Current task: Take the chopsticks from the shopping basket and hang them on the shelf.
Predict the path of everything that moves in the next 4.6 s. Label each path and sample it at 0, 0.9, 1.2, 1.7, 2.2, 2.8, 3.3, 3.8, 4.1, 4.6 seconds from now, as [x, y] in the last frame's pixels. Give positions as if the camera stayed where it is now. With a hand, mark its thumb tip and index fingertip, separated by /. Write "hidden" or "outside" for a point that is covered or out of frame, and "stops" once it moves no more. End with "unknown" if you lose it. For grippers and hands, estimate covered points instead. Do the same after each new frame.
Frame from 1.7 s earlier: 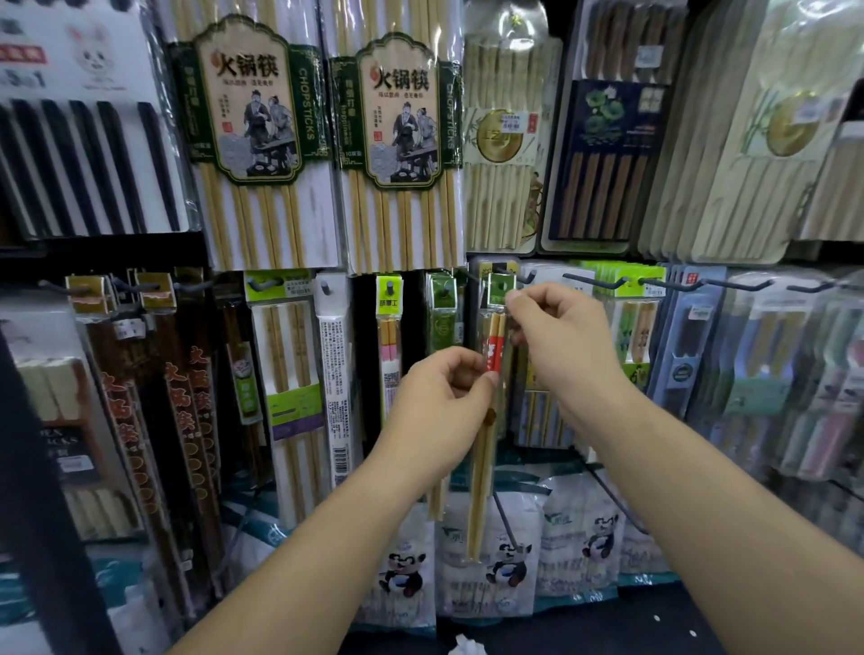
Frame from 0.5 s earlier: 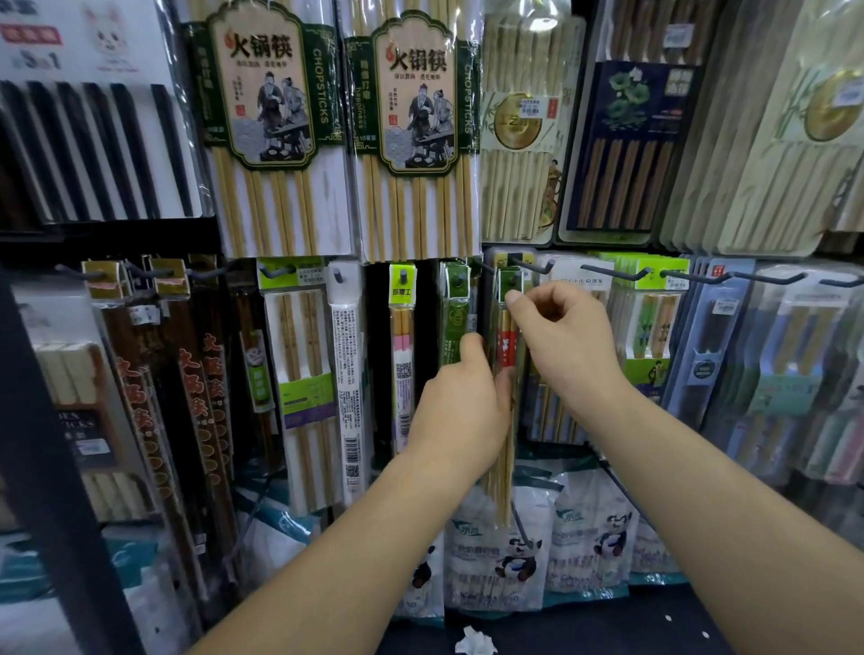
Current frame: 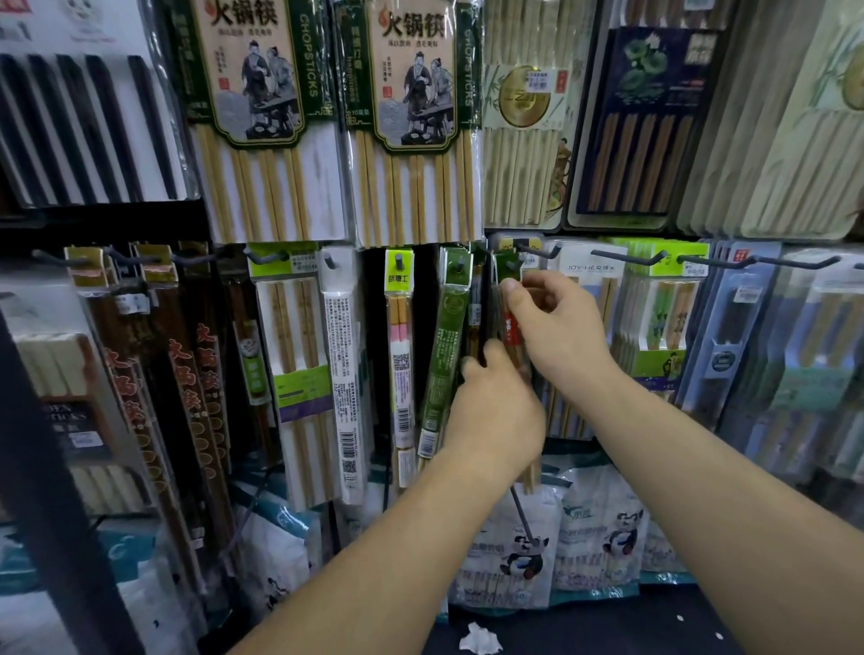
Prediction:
chopstick pack with red label: [520, 367] [489, 362] stops
left hand: [517, 378]/[503, 352] [389, 616]/[399, 622] outside outside outside outside outside outside outside outside
right hand: [509, 277]/[512, 277] [465, 654]/outside outside outside outside outside outside outside outside outside

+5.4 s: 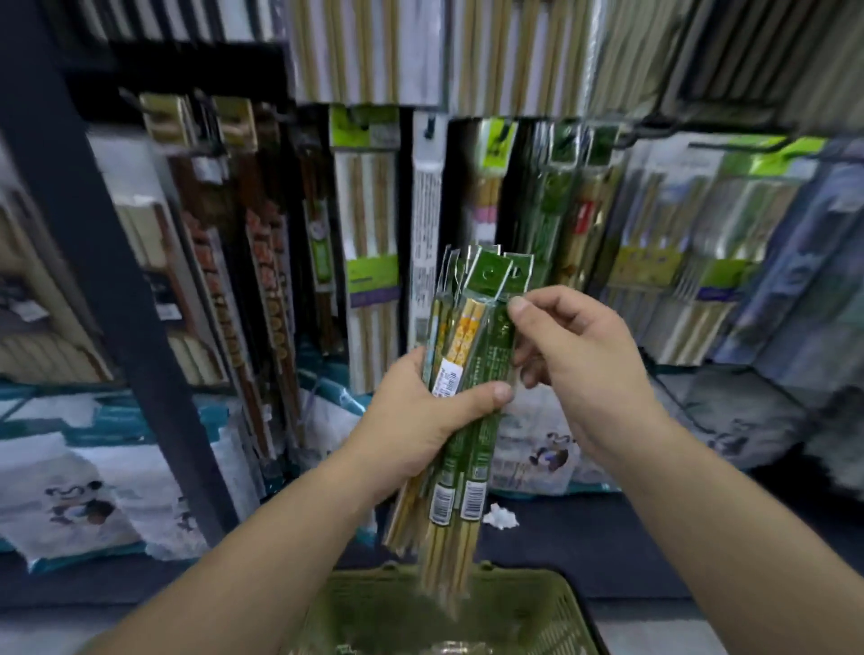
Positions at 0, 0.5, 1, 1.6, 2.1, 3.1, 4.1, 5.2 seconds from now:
green-backed chopstick pack: [483, 425] [625, 290] [627, 287] [589, 246] [589, 246] [589, 246] hidden hidden
blue-patterned chopstick pack: hidden [519, 344] [526, 334] [541, 334] [575, 312] [596, 254] [596, 241] hidden
green-backed chopstick pack: hidden hidden hidden hidden hidden [529, 336] [596, 289] [590, 274]
green-backed chopstick pack: hidden hidden hidden hidden hidden hidden [530, 329] [551, 294]
green-backed chopstick pack: [452, 446] [494, 355] [504, 350] [514, 350] [509, 351] [508, 343] [505, 348] [510, 358]
orange-patterned chopstick pack: [440, 405] [477, 316] [484, 313] [497, 313] [485, 313] [485, 309] [482, 313] [488, 321]
left hand: [509, 394]/[480, 364] [546, 276]/[516, 281] [546, 277]/[524, 281] [567, 290]/[547, 272] [548, 272]/[536, 255] [556, 280]/[532, 250] [550, 279]/[524, 267] [562, 301]/[536, 279]
right hand: [511, 299]/[507, 317] [655, 143]/[628, 164] [650, 136]/[641, 175] [568, 202]/[559, 219] [605, 183]/[603, 179] [628, 160]/[621, 185] [647, 142]/[631, 190] [589, 176]/[578, 187]

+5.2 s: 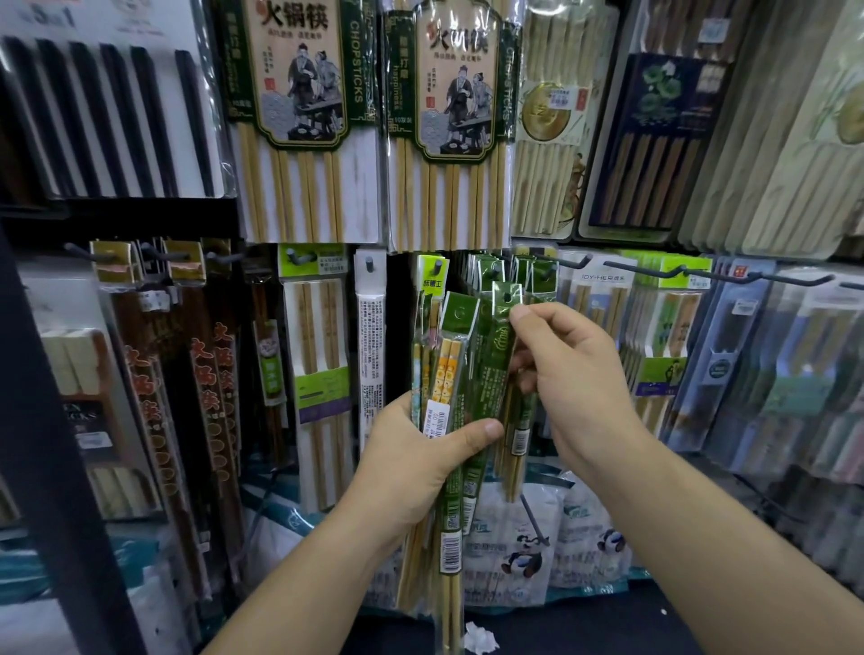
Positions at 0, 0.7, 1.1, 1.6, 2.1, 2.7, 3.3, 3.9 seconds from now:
green-backed chopstick pack: [482, 432] [533, 391] [526, 379] [521, 390] [521, 390] [521, 390] hidden hidden
green-backed chopstick pack: [454, 489] [442, 481] [440, 474] [458, 470] [537, 413] [544, 396] [526, 396] hidden
orange-patterned chopstick pack: [431, 450] [421, 450] [419, 447] [436, 443] [420, 451] [435, 466] [451, 471] [531, 394]
left hand: [499, 428]/[476, 401] [455, 394]/[455, 427] [453, 394]/[447, 411] [469, 395]/[476, 390] [452, 384]/[441, 392] [448, 384]/[462, 408] [468, 394]/[479, 410] [460, 391]/[459, 406]
right hand: [512, 310]/[502, 322] [563, 268]/[554, 293] [544, 298]/[546, 311] [483, 329]/[487, 351] [560, 281]/[546, 307] [552, 288]/[550, 331] [490, 322]/[485, 353] [558, 269]/[547, 308]

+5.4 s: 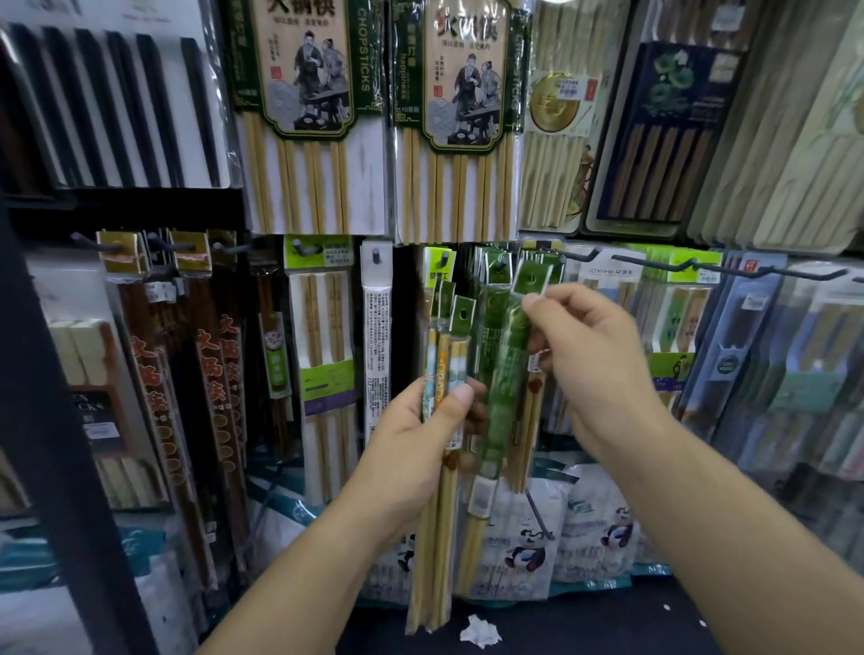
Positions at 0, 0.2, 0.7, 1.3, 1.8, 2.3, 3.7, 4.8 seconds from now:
green-backed chopstick pack: [497, 425] [552, 407] [551, 398] [528, 385] [528, 385] [528, 385] hidden hidden
blue-patterned chopstick pack: [451, 462] [437, 454] [444, 457] [459, 465] [547, 402] [542, 395] [530, 385] hidden
orange-patterned chopstick pack: [433, 456] [422, 447] [428, 453] [446, 448] [430, 443] [442, 447] [547, 403] [541, 399]
blue-patterned chopstick pack: [424, 456] [411, 451] [417, 453] [433, 448] [417, 452] [427, 458] [429, 457] [560, 400]
left hand: [466, 387]/[484, 389] [450, 384]/[473, 387] [459, 384]/[470, 382] [477, 385]/[489, 383] [450, 380]/[477, 389] [448, 386]/[456, 389] [453, 381]/[458, 405] [563, 346]/[559, 359]
right hand: [524, 297]/[519, 314] [564, 271]/[552, 291] [566, 275]/[573, 317] [491, 328]/[481, 346] [570, 261]/[559, 295] [563, 274]/[554, 310] [563, 272]/[554, 308] [569, 266]/[564, 302]

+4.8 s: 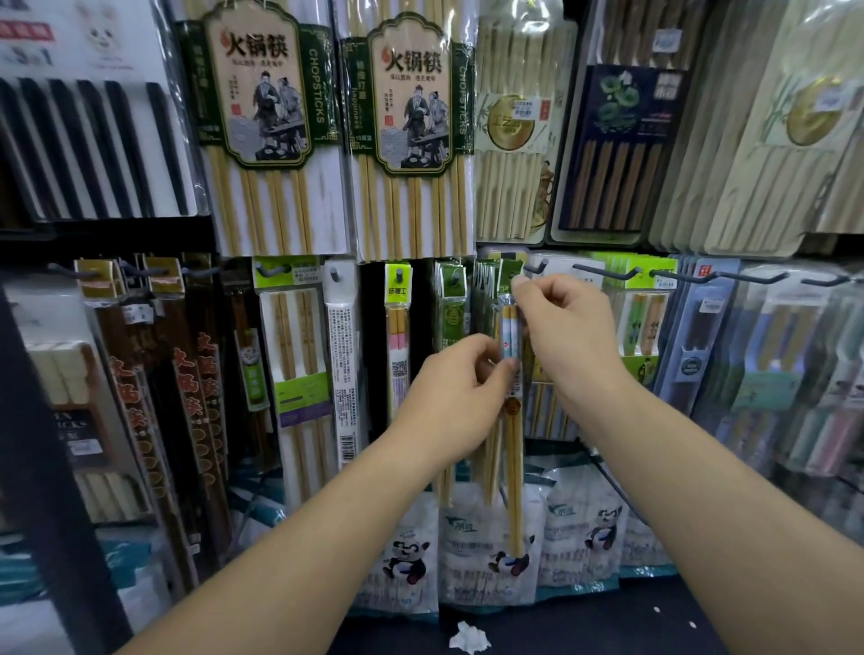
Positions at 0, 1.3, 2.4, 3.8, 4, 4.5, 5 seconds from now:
left hand: [515, 354]/[512, 367] [495, 382]/[480, 350] outside outside outside outside outside
right hand: [519, 278]/[516, 313] [504, 288]/[504, 306] outside outside outside outside outside

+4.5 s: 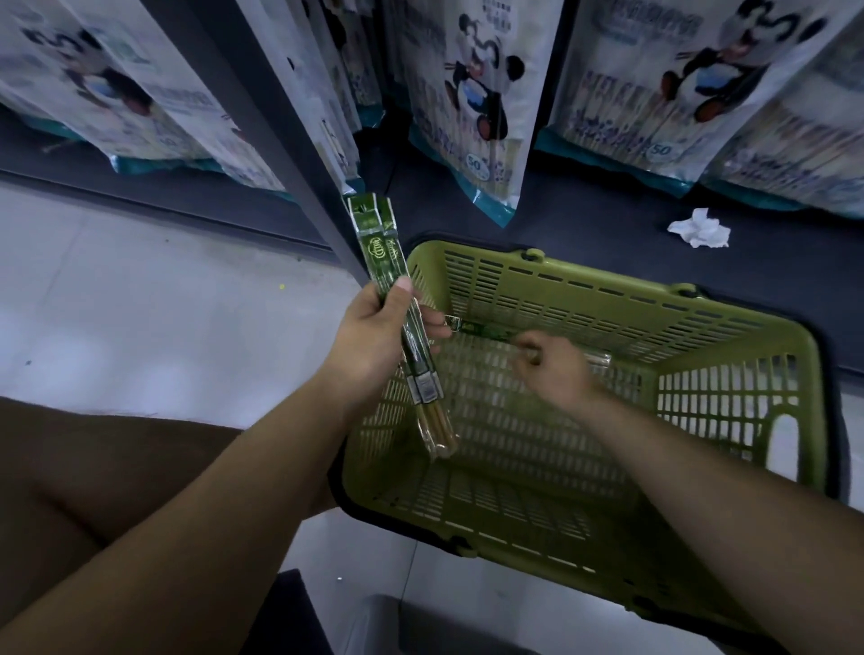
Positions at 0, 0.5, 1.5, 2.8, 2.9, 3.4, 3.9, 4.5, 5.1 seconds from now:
blue-patterned chopstick pack: [527, 343] [516, 370] hidden hidden hidden hidden hidden hidden hidden
chopstick pack with red label: [404, 328] [420, 337] hidden hidden hidden hidden hidden hidden hidden
left hand: [401, 279]/[418, 298] [423, 294]/[435, 307] unknown
right hand: [509, 355]/[508, 344] [520, 375]/[523, 366] unknown

